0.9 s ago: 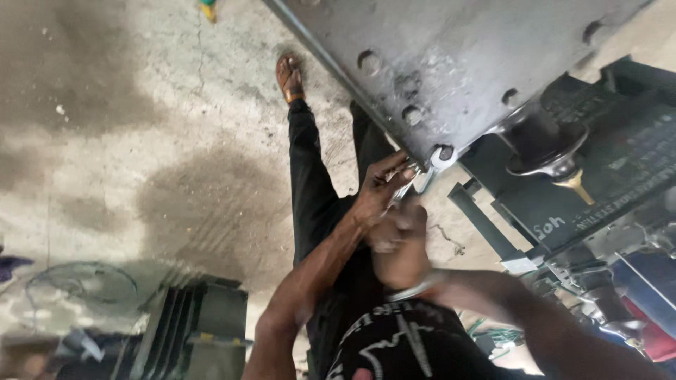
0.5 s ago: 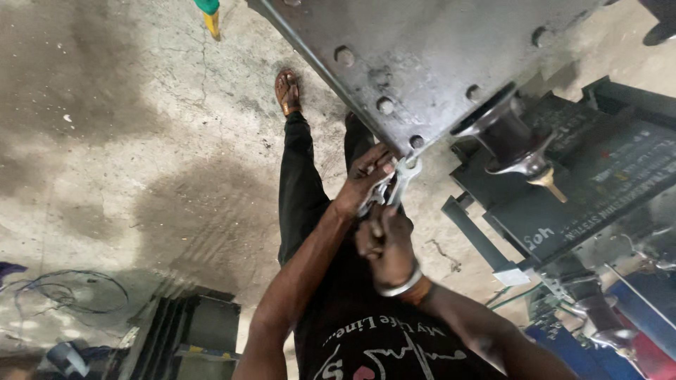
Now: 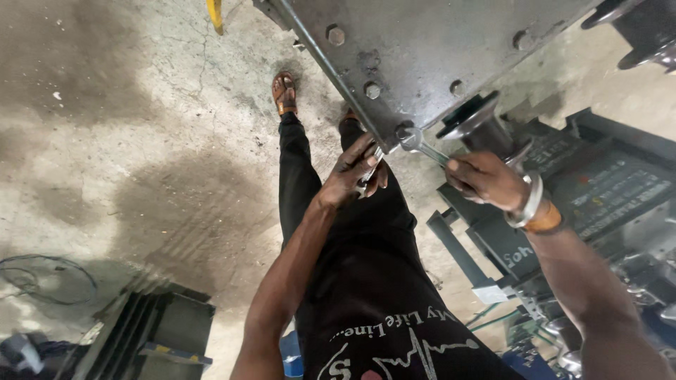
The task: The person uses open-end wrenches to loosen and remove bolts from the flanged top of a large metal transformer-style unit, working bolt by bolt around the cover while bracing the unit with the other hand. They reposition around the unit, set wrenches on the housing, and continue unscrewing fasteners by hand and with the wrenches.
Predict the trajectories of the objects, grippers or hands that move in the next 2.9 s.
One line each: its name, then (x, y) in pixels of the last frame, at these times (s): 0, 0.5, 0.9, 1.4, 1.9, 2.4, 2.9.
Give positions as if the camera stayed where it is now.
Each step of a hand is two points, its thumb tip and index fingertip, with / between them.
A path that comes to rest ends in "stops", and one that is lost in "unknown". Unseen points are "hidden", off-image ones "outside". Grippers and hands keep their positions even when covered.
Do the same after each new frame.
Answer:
silver open-end wrench: (436, 156) (438, 150) (455, 167) (380, 163) (430, 161) (440, 152) (429, 177)
second steel wrench: (370, 171) (375, 168) (392, 170) (376, 167) (360, 164) (361, 166) (376, 165)
hex-head bolt: (404, 132) (410, 132) (434, 146) (406, 137) (407, 133) (404, 128) (415, 147)
left hand: (374, 158)/(383, 130) (378, 159)/(386, 135) (393, 167)/(405, 148) (379, 166)/(392, 150) (371, 150)/(384, 129) (372, 149)/(381, 130) (379, 161)/(385, 162)
right hand: (450, 163)/(461, 185) (448, 157)/(466, 176) (459, 175)/(466, 190) (373, 174)/(350, 192) (441, 168)/(436, 188) (436, 169)/(441, 185) (424, 194)/(420, 199)

